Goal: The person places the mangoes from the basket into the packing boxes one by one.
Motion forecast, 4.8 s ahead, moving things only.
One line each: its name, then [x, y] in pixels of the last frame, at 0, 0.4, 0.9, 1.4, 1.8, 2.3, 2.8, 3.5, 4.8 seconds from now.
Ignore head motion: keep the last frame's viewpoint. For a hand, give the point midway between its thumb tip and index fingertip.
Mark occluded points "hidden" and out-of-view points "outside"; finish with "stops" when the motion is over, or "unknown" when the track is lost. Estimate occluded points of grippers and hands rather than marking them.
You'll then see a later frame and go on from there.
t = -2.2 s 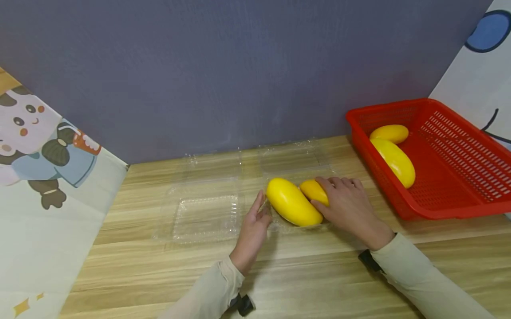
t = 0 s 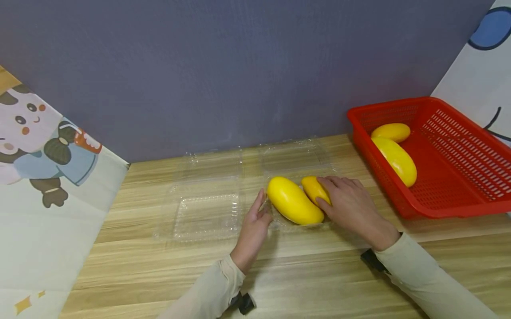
clear plastic clamshell box: [299, 193] [299, 193] [299, 193] [299, 194] [302, 194] [302, 194] [302, 194] [302, 190] [300, 180]
left hand: [269, 201] [269, 202] [269, 202] [269, 201] [267, 200] [260, 179] [256, 168] [255, 160] [256, 150]
right hand: [322, 190] [322, 190] [322, 191] [323, 191] [323, 191] [332, 162] [337, 146] [330, 145] [330, 132]

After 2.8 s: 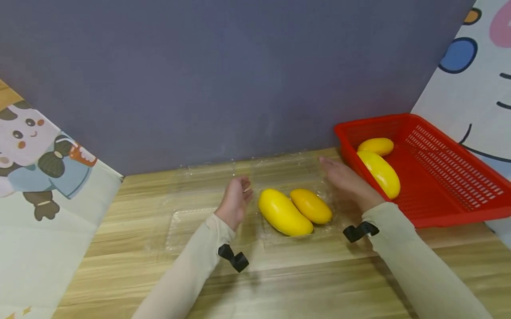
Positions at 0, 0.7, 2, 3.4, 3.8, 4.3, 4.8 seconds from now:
clear plastic clamshell box: [292, 204] [292, 200] [290, 191] [292, 192] [293, 199] [295, 205] [296, 205]
left hand: [247, 179] [247, 171] [248, 161] [239, 165] [238, 173] [242, 183] [246, 191]
right hand: [324, 158] [317, 156] [317, 145] [333, 151] [337, 157] [341, 169] [342, 178]

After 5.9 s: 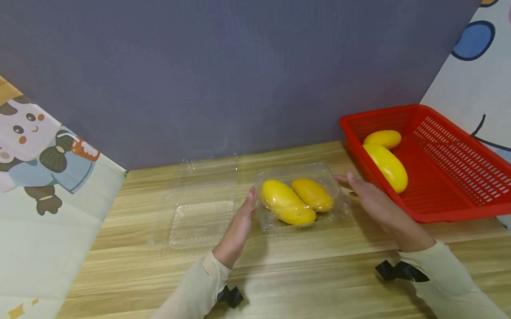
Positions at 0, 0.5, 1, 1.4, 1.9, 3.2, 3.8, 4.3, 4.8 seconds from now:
left hand: [253, 190] [257, 195] [256, 195] [259, 200] [259, 206] [266, 222] [266, 221] [265, 218] [264, 217]
right hand: [345, 175] [343, 178] [338, 185] [337, 190] [339, 193] [346, 216] [342, 212] [337, 208] [338, 207]

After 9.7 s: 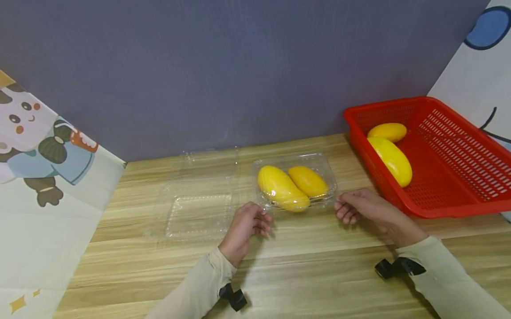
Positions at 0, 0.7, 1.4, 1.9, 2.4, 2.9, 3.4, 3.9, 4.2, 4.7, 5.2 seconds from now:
left hand: [266, 213] [266, 214] [266, 213] [266, 212] [267, 211] [267, 210] [267, 210] [257, 197] [270, 197] [287, 213] [287, 215]
right hand: [341, 208] [340, 207] [339, 207] [339, 207] [339, 206] [340, 205] [339, 204] [342, 183] [324, 198] [313, 213] [313, 214]

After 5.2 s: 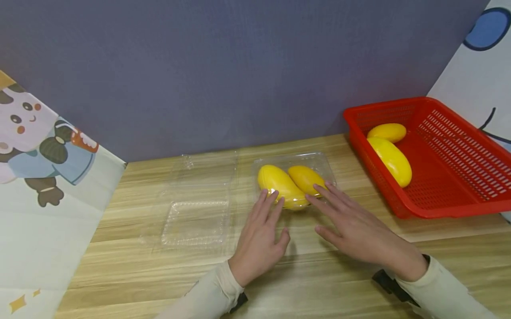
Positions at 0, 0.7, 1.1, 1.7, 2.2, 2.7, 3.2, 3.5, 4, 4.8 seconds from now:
clear plastic clamshell box: [295, 183] [296, 182] [297, 180] [298, 176] [299, 169] [300, 164] [301, 158] [301, 154] [300, 151] [300, 149]
small orange-yellow mango: [307, 181] [308, 180] [308, 177] [310, 172] [311, 165] [312, 159] [311, 154] [311, 150] [311, 147] [310, 144]
large yellow mango: [282, 188] [282, 187] [283, 184] [285, 179] [287, 172] [288, 166] [289, 160] [289, 157] [290, 154] [290, 151]
left hand: [287, 215] [288, 215] [288, 213] [291, 205] [293, 196] [293, 189] [295, 182] [295, 178] [293, 173] [294, 169]
right hand: [313, 214] [314, 213] [315, 207] [317, 197] [318, 188] [319, 181] [320, 173] [319, 169] [320, 165] [319, 162]

